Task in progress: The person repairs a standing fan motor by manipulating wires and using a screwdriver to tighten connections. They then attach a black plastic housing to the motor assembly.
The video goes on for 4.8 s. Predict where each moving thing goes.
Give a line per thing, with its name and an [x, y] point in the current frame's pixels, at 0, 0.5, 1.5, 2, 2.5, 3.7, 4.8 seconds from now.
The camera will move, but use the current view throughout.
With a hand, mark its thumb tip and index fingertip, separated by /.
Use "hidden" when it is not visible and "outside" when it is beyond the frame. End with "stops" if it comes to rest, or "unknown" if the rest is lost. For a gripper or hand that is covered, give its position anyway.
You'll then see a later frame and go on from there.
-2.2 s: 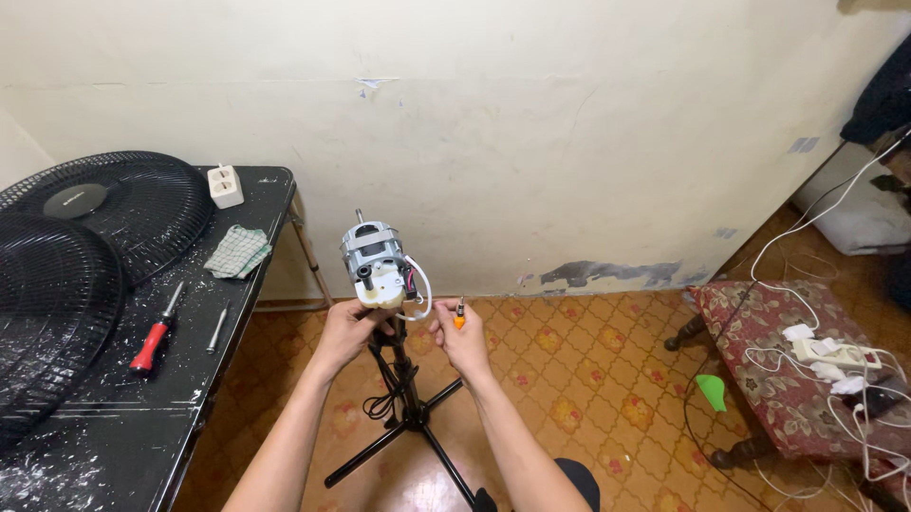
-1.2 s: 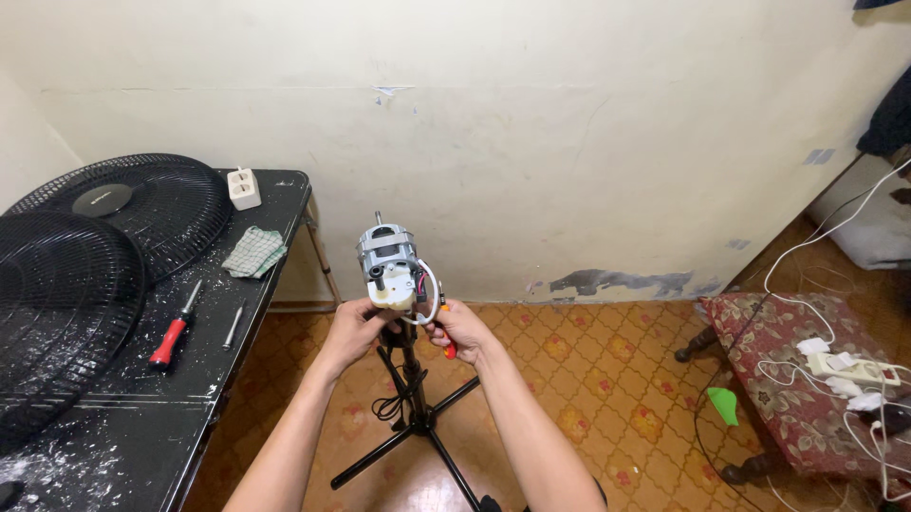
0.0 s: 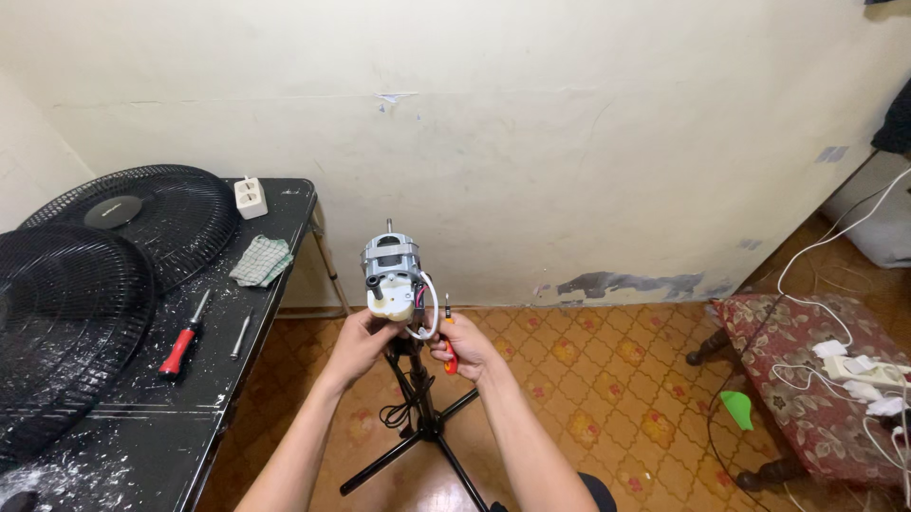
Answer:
red and orange screwdriver: [450, 346] [447, 343] [446, 345] [473, 374] [488, 379] [448, 338] [439, 352]
left hand: [400, 324]/[405, 313] [394, 321]/[391, 312] [398, 319]/[405, 310] [406, 342]/[398, 341] [430, 337]/[437, 321] [403, 330]/[410, 332] [388, 324]/[364, 299]
right hand: [428, 317]/[431, 325] [424, 316]/[423, 322] [420, 317]/[416, 322] [460, 340]/[451, 345] [467, 356]/[461, 349] [422, 335]/[421, 335] [417, 324]/[419, 333]

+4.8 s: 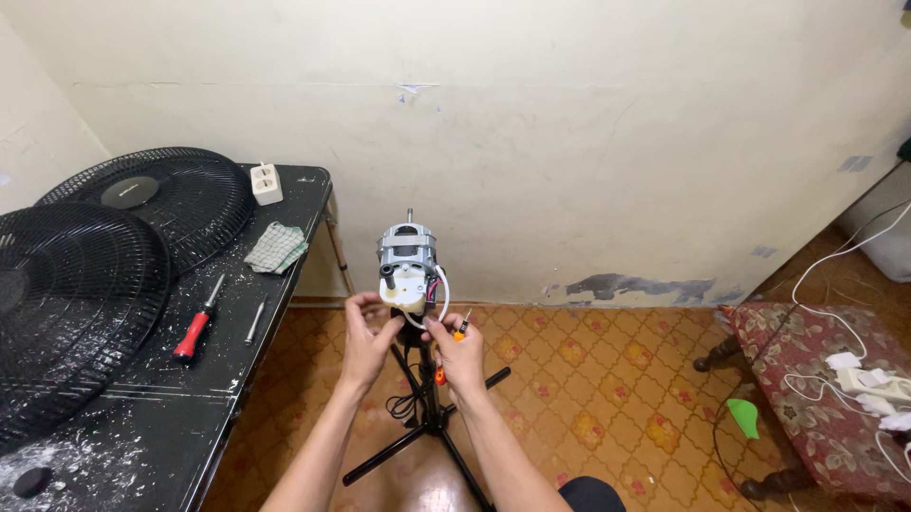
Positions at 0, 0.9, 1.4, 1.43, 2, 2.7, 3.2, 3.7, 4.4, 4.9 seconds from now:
red and orange screwdriver: [453, 350] [468, 349] [462, 342] [463, 343] [473, 347] [459, 347] [462, 354] [460, 353] [465, 344] [469, 367]
standing fan with exposed motor: [408, 266] [431, 264] [429, 264] [429, 265] [426, 264] [426, 264] [427, 264] [425, 264] [414, 269] [406, 267]
left hand: [402, 319]/[377, 294] [431, 309]/[418, 250] [432, 310]/[417, 252] [431, 310]/[416, 253] [427, 312]/[412, 254] [429, 310]/[411, 253] [428, 308]/[412, 253] [419, 312]/[404, 253] [419, 321]/[427, 316] [409, 317]/[412, 313]
right hand: [431, 320]/[433, 330] [450, 315]/[447, 315] [443, 311]/[443, 310] [444, 312]/[444, 310] [457, 315]/[455, 309] [447, 314]/[456, 305] [450, 317]/[452, 309] [450, 314]/[452, 306] [438, 319]/[443, 307] [466, 343]/[467, 331]

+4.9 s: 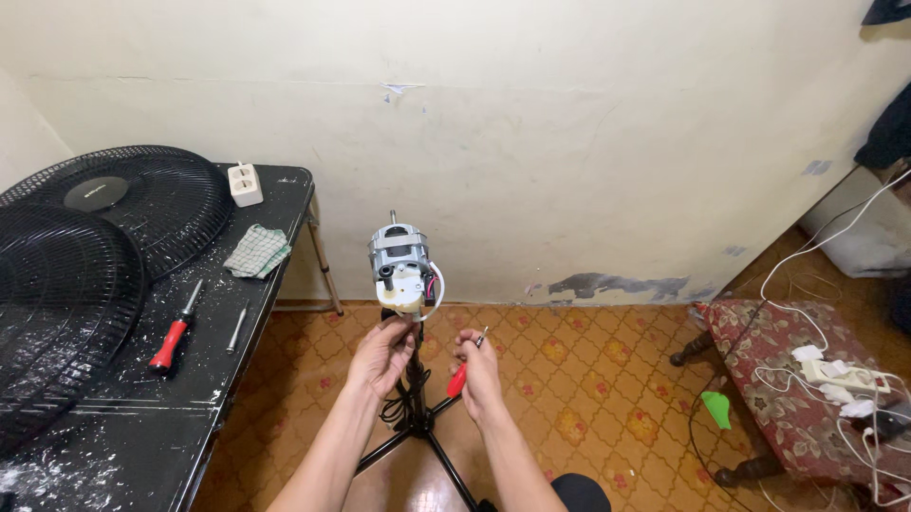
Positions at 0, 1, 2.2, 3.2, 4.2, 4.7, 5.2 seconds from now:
red and orange screwdriver: [464, 367] [445, 344] [438, 324] [445, 339] [451, 335] [435, 330] [439, 329]
left hand: [403, 317]/[407, 314] [408, 319]/[410, 316] [402, 318]/[407, 317] [414, 332]/[419, 332] [417, 337]/[418, 338] [400, 328]/[384, 326] [407, 325]/[387, 322]
right hand: [461, 344]/[462, 331] [430, 331]/[429, 311] [425, 322]/[421, 314] [437, 327]/[427, 311] [443, 338]/[431, 323] [417, 324]/[412, 322] [426, 321]/[420, 321]

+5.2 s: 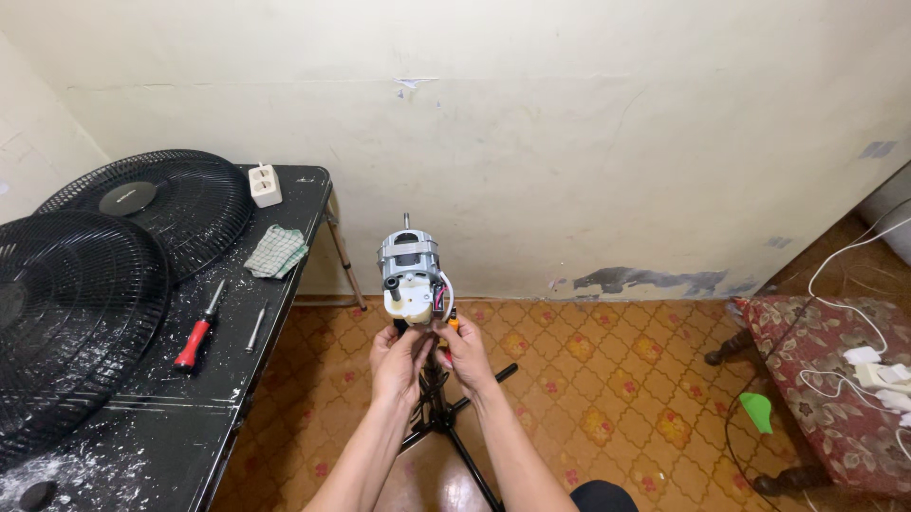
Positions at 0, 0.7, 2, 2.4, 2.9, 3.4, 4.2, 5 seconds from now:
red and orange screwdriver: [451, 331] [452, 342] [449, 340] [454, 338] [461, 346] [460, 349] [456, 351] [430, 344]
standing fan with exposed motor: [410, 276] [410, 274] [415, 255] [423, 256] [428, 266] [427, 269] [420, 265] [407, 264]
left hand: [420, 327]/[401, 324] [418, 329]/[404, 326] [407, 307]/[408, 306] [430, 318]/[406, 306] [439, 322]/[416, 311] [442, 325]/[418, 310] [436, 322]/[414, 309] [420, 321]/[426, 318]
right hand: [438, 324]/[433, 324] [440, 320]/[436, 326] [451, 324]/[442, 322] [447, 332]/[448, 321] [448, 337]/[454, 327] [450, 343]/[456, 330] [445, 346]/[452, 331] [424, 336]/[419, 330]

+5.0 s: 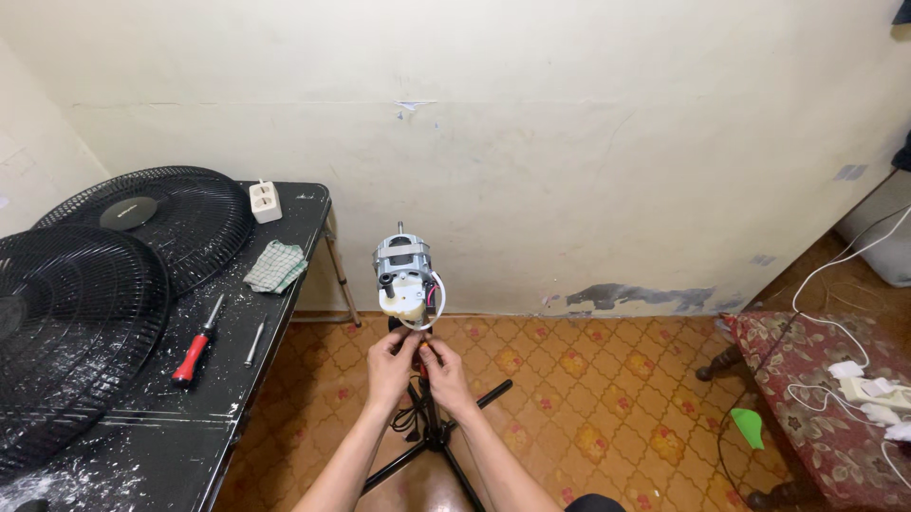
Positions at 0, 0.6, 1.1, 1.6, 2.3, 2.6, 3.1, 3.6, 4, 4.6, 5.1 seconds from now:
left hand: [417, 332]/[423, 329] [415, 330]/[413, 325] [419, 331]/[420, 325] [419, 329]/[419, 325] [418, 328]/[417, 321] [420, 328]/[418, 322] [428, 326]/[427, 322] [422, 324]/[427, 327] [435, 336]/[432, 325] [435, 346]/[430, 339] [427, 344]/[433, 348]
right hand: [420, 348]/[415, 342] [416, 362]/[423, 355] [422, 356]/[425, 344] [424, 353]/[419, 340] [418, 363]/[423, 354] [427, 357]/[420, 348] [446, 342]/[430, 365] [440, 364]/[430, 357] [447, 348]/[427, 368] [428, 366]/[442, 346] [432, 359]/[429, 354]

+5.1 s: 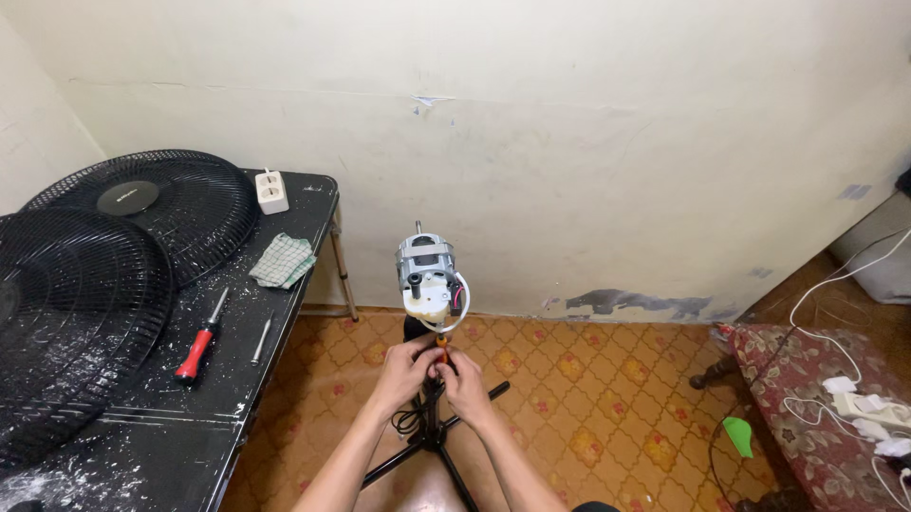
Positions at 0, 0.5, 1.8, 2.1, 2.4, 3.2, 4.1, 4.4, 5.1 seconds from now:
red and orange screwdriver: [443, 353] [441, 352] [439, 356] [440, 352] [438, 356] [438, 352] [434, 349] [435, 356] [189, 434]
left hand: [437, 349]/[443, 353] [437, 346]/[442, 338] [437, 343]/[435, 329] [440, 346]/[437, 341] [436, 348]/[444, 346] [446, 345]/[438, 337] [434, 345]/[436, 337] [431, 364]/[436, 351] [170, 416]/[135, 395]
right hand: [441, 364]/[438, 359] [438, 366]/[445, 358] [435, 364]/[450, 352] [440, 362]/[440, 352] [439, 365]/[435, 358] [442, 363]/[440, 357] [439, 359]/[443, 351] [431, 384]/[442, 344] [396, 338]/[407, 326]

